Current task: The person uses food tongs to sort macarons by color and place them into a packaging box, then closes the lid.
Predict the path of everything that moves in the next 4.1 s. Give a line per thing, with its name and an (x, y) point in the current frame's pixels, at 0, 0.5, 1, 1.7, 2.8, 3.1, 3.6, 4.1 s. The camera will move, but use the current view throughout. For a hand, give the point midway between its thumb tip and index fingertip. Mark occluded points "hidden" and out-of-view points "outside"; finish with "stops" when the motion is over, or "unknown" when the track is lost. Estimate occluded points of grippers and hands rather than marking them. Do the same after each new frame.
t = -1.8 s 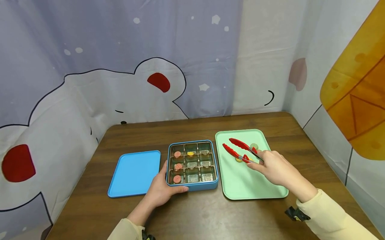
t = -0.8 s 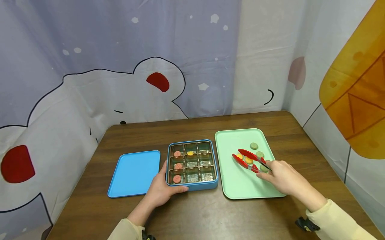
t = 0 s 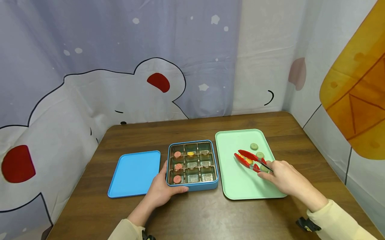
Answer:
red food tongs: (258, 164) (261, 165) (260, 165) (258, 163) (258, 157) (254, 153) (246, 151) (235, 152)
yellow macaron: (241, 156) (241, 156) (241, 156) (239, 156) (237, 149) (233, 146) (224, 144) (213, 144)
right hand: (258, 174) (262, 175) (261, 176) (260, 174) (259, 168) (255, 166) (249, 163) (239, 163)

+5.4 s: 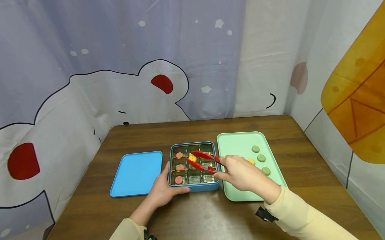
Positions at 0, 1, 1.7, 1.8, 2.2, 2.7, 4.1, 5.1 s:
red food tongs: (213, 164) (232, 159) (263, 163) (266, 165) (272, 170) (273, 171) (270, 159) (241, 157)
yellow macaron: (251, 161) (251, 161) (251, 161) (251, 161) (251, 161) (252, 160) (246, 148) (216, 146)
right hand: (217, 173) (237, 170) (264, 174) (266, 175) (271, 180) (272, 182) (270, 170) (243, 169)

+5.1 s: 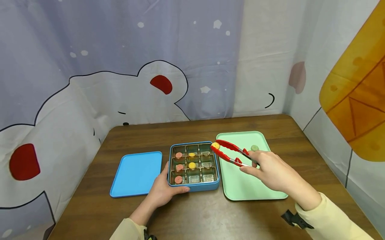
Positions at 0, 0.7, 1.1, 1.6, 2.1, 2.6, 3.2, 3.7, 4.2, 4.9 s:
red food tongs: (240, 156) (223, 162) (216, 170) (217, 173) (241, 156) (264, 151) (270, 154) (271, 155) (272, 155) (270, 149)
yellow macaron: (215, 145) (198, 154) (192, 163) (195, 180) stops
green macaron: (254, 148) (254, 148) (254, 148) (254, 148) (254, 148) (254, 148) (254, 148) (254, 148) (256, 147) (252, 140)
right hand: (242, 168) (227, 174) (221, 181) (222, 184) (243, 168) (261, 160) (267, 158) (269, 160) (269, 161) (267, 154)

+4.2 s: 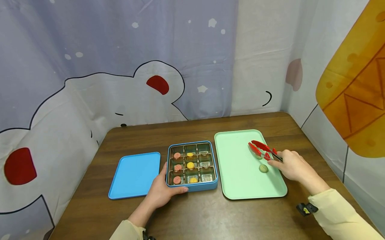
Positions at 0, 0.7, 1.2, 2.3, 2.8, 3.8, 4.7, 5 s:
red food tongs: (269, 153) (268, 147) (257, 142) (224, 148) (222, 150) (264, 154) (279, 165) (278, 165)
green macaron: (253, 145) (250, 139) (237, 132) (205, 140) (204, 153) stops
right hand: (266, 160) (264, 153) (254, 151) (227, 159) (225, 161) (262, 165) (276, 173) (275, 171)

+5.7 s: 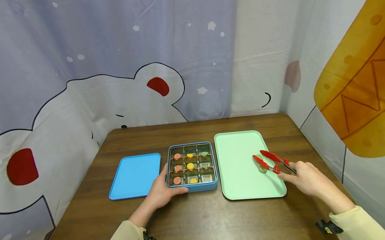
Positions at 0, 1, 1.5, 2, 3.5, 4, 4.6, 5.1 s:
red food tongs: (279, 165) (278, 164) (268, 154) (244, 153) (265, 163) (284, 174) stops
green macaron: (259, 156) (257, 155) (246, 145) (223, 145) (206, 165) stops
right hand: (276, 170) (275, 168) (262, 161) (244, 164) (263, 173) (282, 183) stops

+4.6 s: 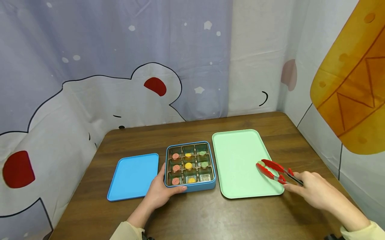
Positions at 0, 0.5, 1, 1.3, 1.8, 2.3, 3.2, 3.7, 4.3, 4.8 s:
red food tongs: (285, 175) (284, 173) (277, 162) (264, 159) (240, 162) (229, 169) (231, 164) (252, 145) (283, 138) (291, 147)
green macaron: (261, 163) (261, 162) (252, 150) (239, 146) (215, 151) (205, 160) (205, 177) stops
right hand: (280, 182) (280, 180) (272, 167) (262, 169) (243, 173) (233, 181) (236, 176) (252, 156) (282, 148) (290, 155)

